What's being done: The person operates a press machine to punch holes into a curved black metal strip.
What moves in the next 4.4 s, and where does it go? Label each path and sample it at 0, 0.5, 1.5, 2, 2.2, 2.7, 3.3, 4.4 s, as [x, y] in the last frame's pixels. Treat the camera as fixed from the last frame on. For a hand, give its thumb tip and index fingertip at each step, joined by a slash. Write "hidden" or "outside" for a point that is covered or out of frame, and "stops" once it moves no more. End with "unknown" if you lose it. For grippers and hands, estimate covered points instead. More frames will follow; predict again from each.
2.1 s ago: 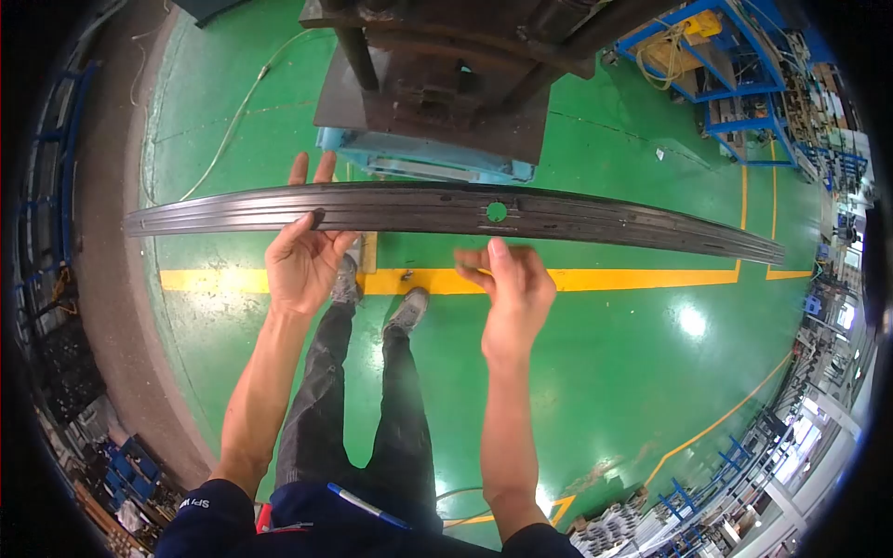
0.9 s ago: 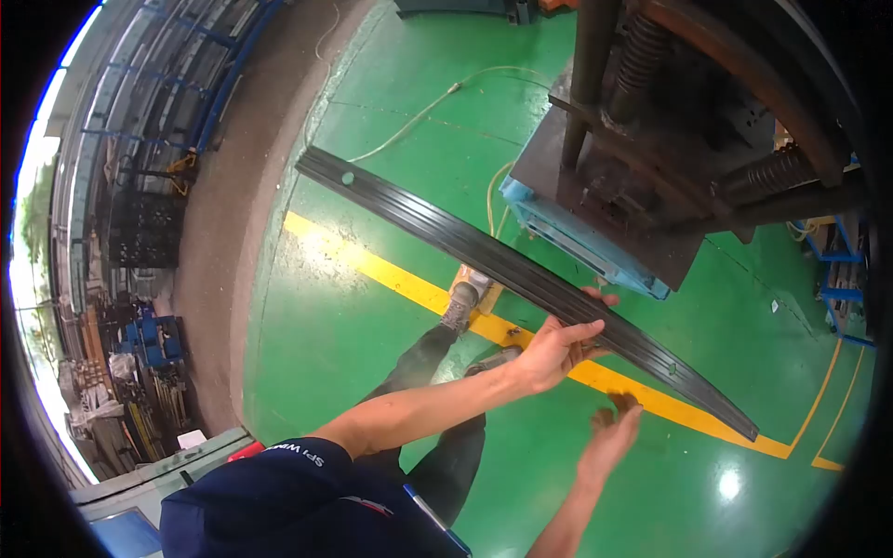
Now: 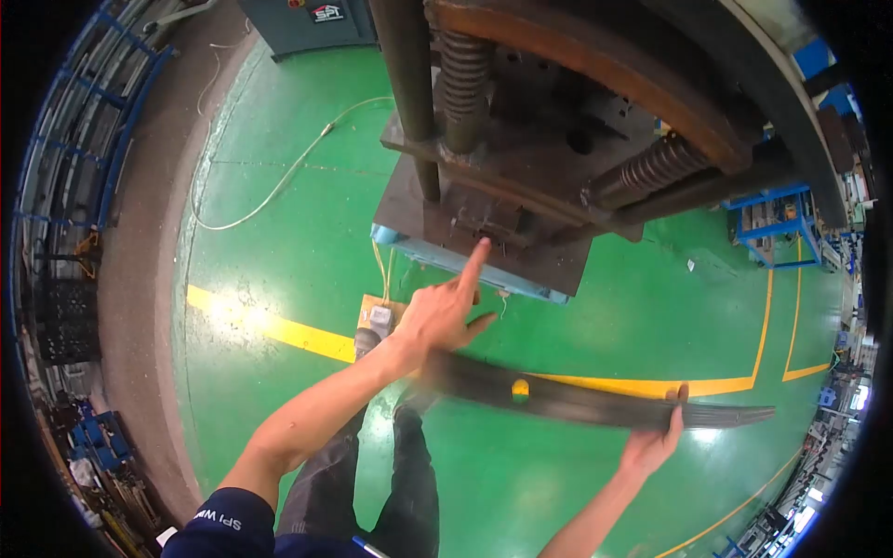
curved black metal strip: [614, 410] [603, 455] [583, 470] [579, 477] [580, 476] [572, 460] [585, 314] [605, 291]
left hand: [490, 318]/[476, 242] [491, 296]/[491, 246] [483, 314]/[490, 258] [501, 331]/[515, 277] [508, 325]/[534, 276] [509, 330]/[527, 282] [418, 256]/[430, 259] [437, 217]/[443, 221]
right hand: [682, 410]/[686, 384] [637, 445]/[646, 422] [645, 443]/[648, 414] [640, 458]/[646, 433] [641, 459]/[645, 433] [640, 444]/[643, 415] [640, 313]/[640, 297] [636, 286]/[633, 287]

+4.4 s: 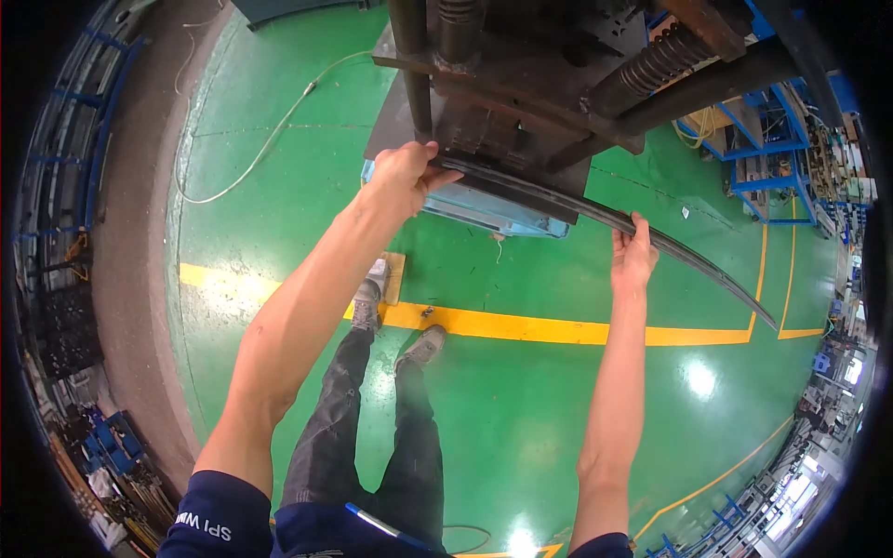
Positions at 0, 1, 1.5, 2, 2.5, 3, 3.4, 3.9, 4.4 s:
curved black metal strip: [607, 215] [605, 208] [608, 213] [610, 209] [612, 211] [620, 214] [623, 205] [621, 211] [645, 218]
left hand: [431, 143]/[437, 148] [436, 132]/[445, 130] [441, 148]/[440, 146] [439, 136]/[448, 137] [439, 141]/[457, 148] [431, 139]/[454, 143] [437, 122]/[459, 119] [431, 125]/[457, 128] [432, 127]/[461, 136]
right hand: [638, 214]/[634, 215] [636, 207]/[635, 213] [593, 193]/[580, 206] [521, 175]/[531, 174] [521, 174]/[519, 170] [519, 172]/[522, 170] [522, 170]/[527, 168] [531, 179]/[532, 172] [532, 180]/[546, 172]

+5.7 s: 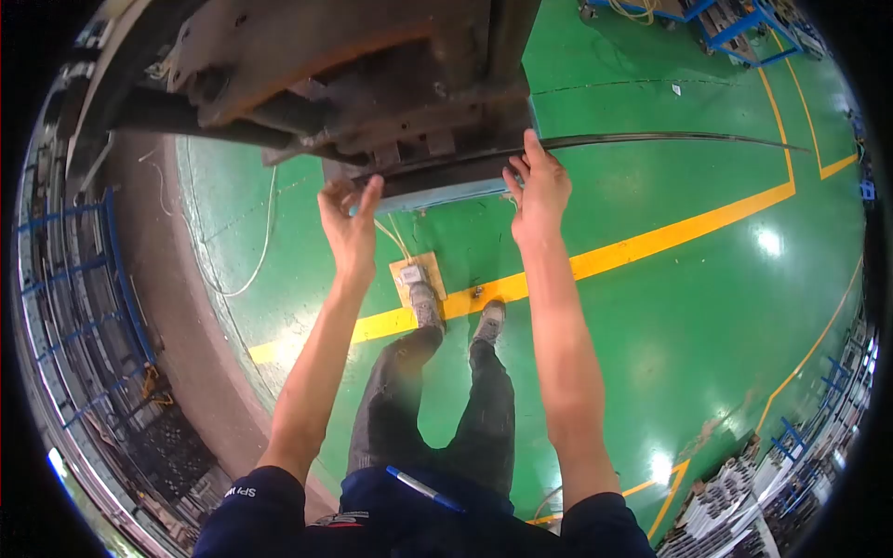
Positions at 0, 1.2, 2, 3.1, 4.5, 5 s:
curved black metal strip: [572, 141] [722, 208] [344, 359] [331, 398] [343, 427] [331, 433]
left hand: [376, 184]/[347, 180] [565, 472]/[506, 360] [297, 376]/[246, 304] [373, 392]/[325, 349] [374, 426]/[331, 397] [351, 446]/[307, 418]
right hand: [529, 140]/[536, 155] [626, 351]/[703, 352] [524, 371]/[540, 361] [456, 346]/[463, 342] [490, 349]/[498, 344] [498, 356]/[504, 346]

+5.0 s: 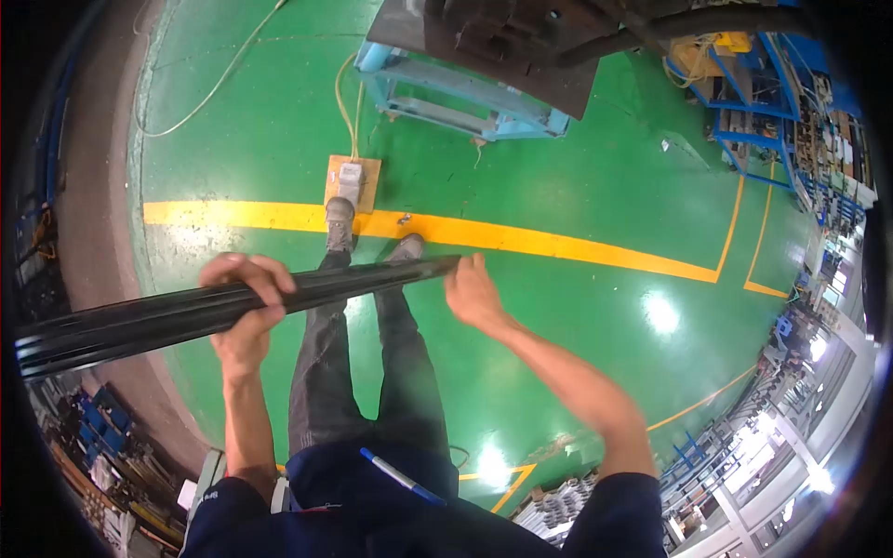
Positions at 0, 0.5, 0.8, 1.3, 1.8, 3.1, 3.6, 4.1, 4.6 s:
curved black metal strip: [237, 304] [219, 267] [220, 187] [290, 58] [318, 17] [348, 2] [343, 4] outside outside
left hand: [283, 321]/[241, 251] [237, 273]/[198, 213] [202, 195]/[180, 144] [257, 57]/[259, 24] [303, 12]/outside [407, 7]/[411, 20] [404, 8]/[409, 19] [404, 4]/[410, 14] [407, 7]/[411, 11]
right hand: [449, 275]/[457, 267] [496, 96]/[503, 67] [516, 186]/[515, 190] [538, 127]/[534, 128] [539, 92]/[533, 95] [549, 70]/[552, 78] [549, 67]/[552, 74] [555, 56]/[554, 74] [555, 52]/[555, 68]

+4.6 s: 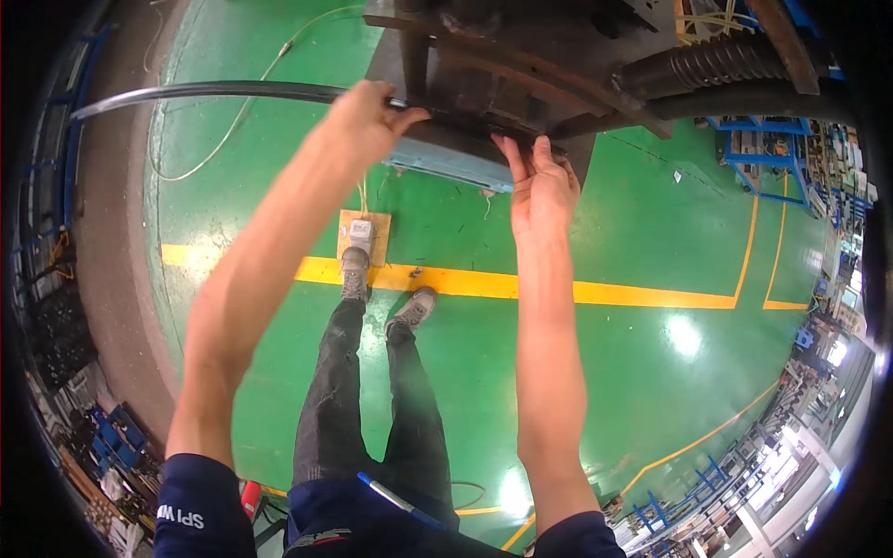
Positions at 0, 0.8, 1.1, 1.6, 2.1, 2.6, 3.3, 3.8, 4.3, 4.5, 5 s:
curved black metal strip: [300, 92] [329, 95] [377, 95] [398, 92] [383, 101] [340, 177] [423, 306] [398, 277] [484, 168] [471, 151] [463, 142]
left hand: [385, 93]/[392, 91] [435, 90]/[451, 110] [430, 96]/[447, 120] [436, 90]/[453, 123] [425, 98]/[434, 122] [278, 152]/[288, 146] [312, 291]/[293, 222] [246, 246]/[272, 204] [410, 145]/[429, 159] [412, 126]/[431, 141] [415, 119]/[431, 129]
right hand: [544, 134]/[545, 154] [544, 139]/[547, 157] [552, 142]/[556, 162] [553, 144]/[555, 160] [556, 144]/[558, 158] [563, 197]/[563, 197] [564, 338]/[566, 330] [639, 343]/[634, 336] [561, 202]/[555, 205] [554, 180]/[550, 186] [551, 175]/[548, 176]

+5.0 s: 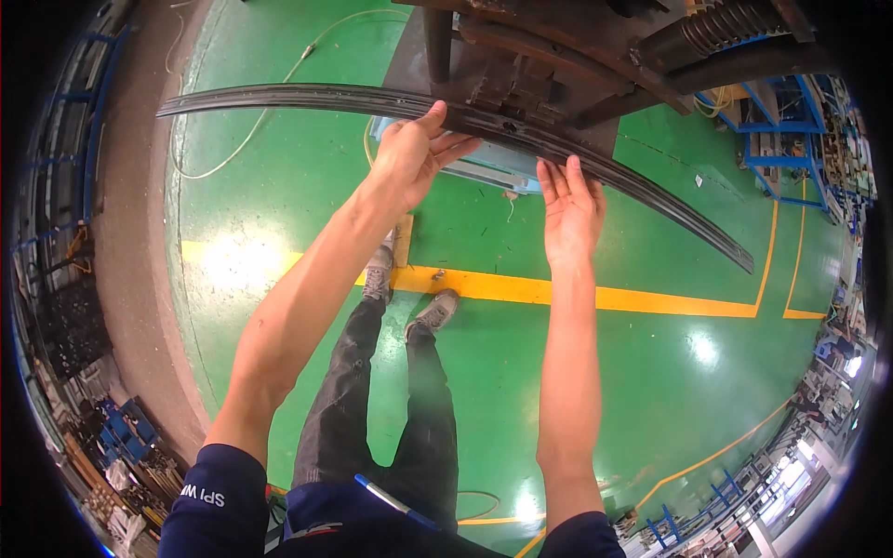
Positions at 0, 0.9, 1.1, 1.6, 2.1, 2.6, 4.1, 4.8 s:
curved black metal strip: [488, 126] [503, 114] [509, 117] [515, 114] [529, 118] [520, 117] [579, 304] [656, 237]
left hand: [440, 102]/[456, 113] [445, 78]/[452, 90] [446, 77]/[455, 81] [440, 70]/[459, 88] [432, 72]/[463, 89] [435, 76]/[422, 96] [474, 275]/[458, 197] [454, 151]/[463, 158]
right hand: [576, 160]/[573, 161] [588, 127]/[584, 146] [589, 125]/[584, 146] [595, 126]/[562, 139] [599, 126]/[567, 141] [588, 129]/[585, 147] [621, 324]/[630, 310] [672, 232]/[676, 213]

